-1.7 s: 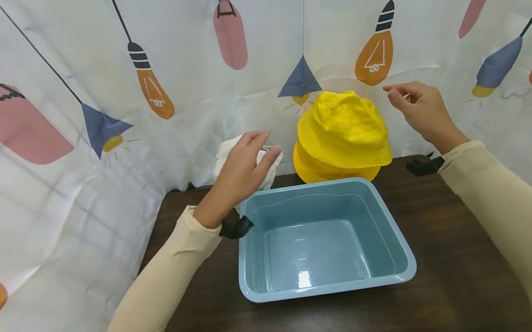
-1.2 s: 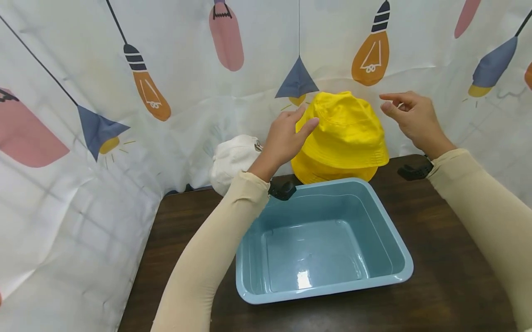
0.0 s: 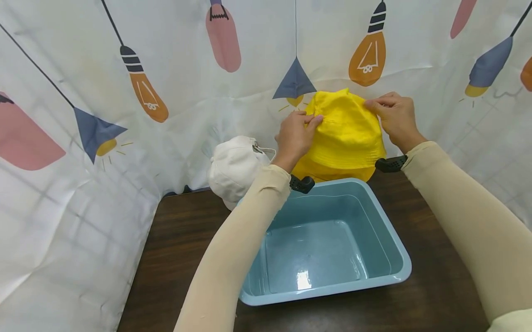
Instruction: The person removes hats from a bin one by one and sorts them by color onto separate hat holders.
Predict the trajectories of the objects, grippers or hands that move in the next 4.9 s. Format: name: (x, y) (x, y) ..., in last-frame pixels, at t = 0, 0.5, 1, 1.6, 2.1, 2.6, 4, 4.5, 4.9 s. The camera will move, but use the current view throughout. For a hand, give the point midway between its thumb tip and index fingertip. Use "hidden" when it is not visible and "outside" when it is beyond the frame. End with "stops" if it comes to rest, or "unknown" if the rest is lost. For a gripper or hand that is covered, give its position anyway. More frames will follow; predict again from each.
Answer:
plain yellow bucket hat: (343, 129) (337, 135) (336, 138) (337, 136) (338, 137) (339, 136) (346, 108) (340, 128) (330, 133)
left hand: (314, 115) (296, 126) (298, 131) (305, 106) (309, 103) (314, 110) (313, 72) (310, 96) (297, 99)
right hand: (360, 100) (364, 103) (364, 111) (366, 134) (367, 134) (369, 133) (383, 92) (370, 112) (357, 123)

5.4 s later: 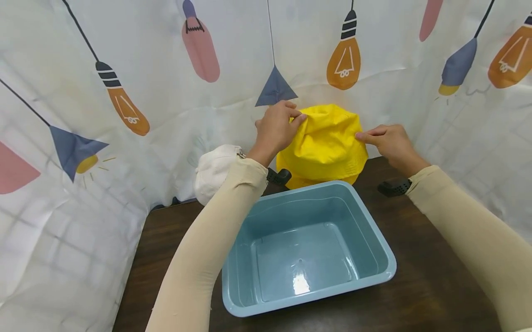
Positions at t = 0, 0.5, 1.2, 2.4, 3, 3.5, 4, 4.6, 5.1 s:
plain yellow bucket hat: (322, 142) (317, 145) (316, 146) (316, 144) (316, 145) (317, 143) (317, 136) (317, 122) (316, 121)
left hand: (297, 116) (287, 116) (280, 114) (269, 127) (268, 130) (268, 130) (266, 125) (261, 115) (264, 114)
right hand: (352, 136) (344, 146) (347, 149) (346, 157) (351, 157) (358, 159) (361, 141) (362, 118) (358, 114)

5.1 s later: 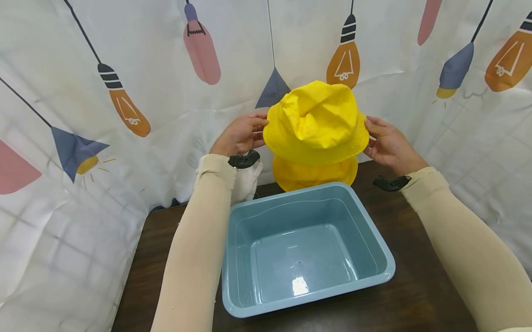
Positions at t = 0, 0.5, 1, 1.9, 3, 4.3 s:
plain yellow bucket hat: (316, 123) (317, 118) (310, 127) (318, 151) (318, 151) (312, 152)
left hand: (264, 116) (262, 111) (259, 128) (266, 151) (290, 136) (284, 140)
right hand: (357, 116) (353, 111) (339, 122) (345, 142) (342, 153) (342, 169)

